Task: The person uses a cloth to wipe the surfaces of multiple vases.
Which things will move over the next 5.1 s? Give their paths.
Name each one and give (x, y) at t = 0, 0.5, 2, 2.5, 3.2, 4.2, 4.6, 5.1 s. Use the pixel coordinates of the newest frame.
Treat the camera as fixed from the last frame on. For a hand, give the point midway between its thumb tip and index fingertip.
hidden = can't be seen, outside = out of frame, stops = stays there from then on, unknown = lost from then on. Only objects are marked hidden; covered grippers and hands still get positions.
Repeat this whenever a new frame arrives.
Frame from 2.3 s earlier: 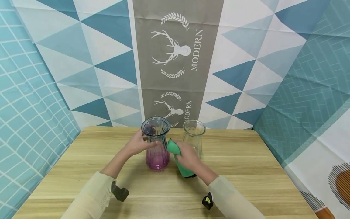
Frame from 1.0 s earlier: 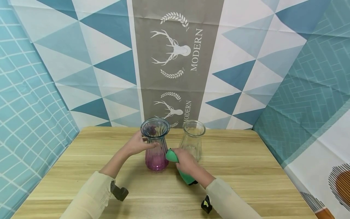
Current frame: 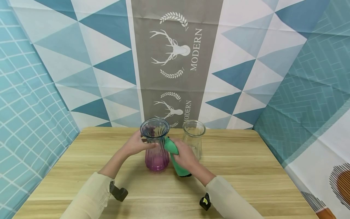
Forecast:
green cleaning cloth: (176, 159) (181, 168) (178, 163) (180, 166) (176, 157) (179, 164) (176, 156) (176, 160)
right hand: (168, 146) (170, 158) (169, 152) (171, 154) (168, 143) (171, 151) (169, 144) (169, 147)

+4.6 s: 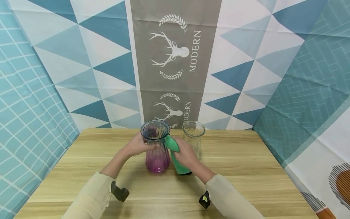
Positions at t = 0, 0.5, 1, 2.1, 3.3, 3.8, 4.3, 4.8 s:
green cleaning cloth: (176, 157) (176, 161) (180, 169) (175, 157) (175, 154) (175, 158) (180, 166) (181, 166)
right hand: (169, 144) (169, 148) (171, 159) (168, 147) (170, 142) (168, 146) (170, 155) (172, 154)

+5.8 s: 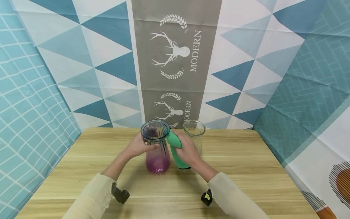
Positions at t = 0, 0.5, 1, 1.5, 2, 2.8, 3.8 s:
green cleaning cloth: (176, 151) (174, 155) (181, 168) (180, 158) (176, 157) (183, 170) (178, 151)
right hand: (170, 138) (169, 144) (171, 158) (172, 147) (169, 146) (173, 159) (171, 137)

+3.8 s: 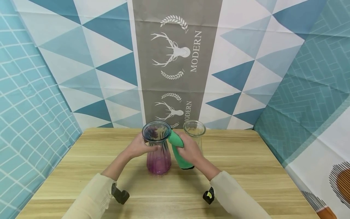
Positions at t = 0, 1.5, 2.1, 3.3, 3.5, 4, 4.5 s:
green cleaning cloth: (178, 151) (183, 167) (185, 159) (202, 158) (206, 158) (220, 153) (221, 152)
left hand: (155, 138) (155, 138) (148, 138) (160, 160) (169, 162) (183, 150) (185, 142)
right hand: (171, 138) (173, 158) (176, 148) (192, 145) (197, 145) (212, 139) (216, 138)

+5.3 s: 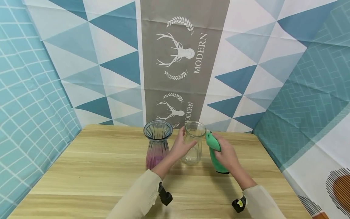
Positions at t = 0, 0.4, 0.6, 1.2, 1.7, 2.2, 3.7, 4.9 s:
green cleaning cloth: (215, 153) (211, 155) (208, 157) (208, 162) (210, 169) (211, 155) (214, 162) (209, 165)
right hand: (211, 141) (207, 143) (205, 144) (202, 152) (203, 158) (207, 144) (208, 151) (204, 154)

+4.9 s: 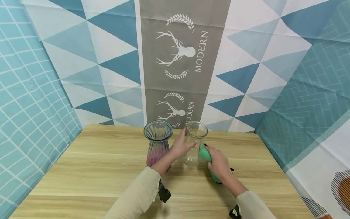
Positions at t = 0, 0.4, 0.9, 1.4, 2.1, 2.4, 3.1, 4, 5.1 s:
green cleaning cloth: (211, 165) (211, 169) (210, 156) (209, 163) (212, 170) (214, 162) (211, 160) (215, 160) (213, 167)
right hand: (205, 155) (205, 158) (207, 145) (204, 153) (205, 161) (209, 151) (206, 149) (210, 149) (207, 157)

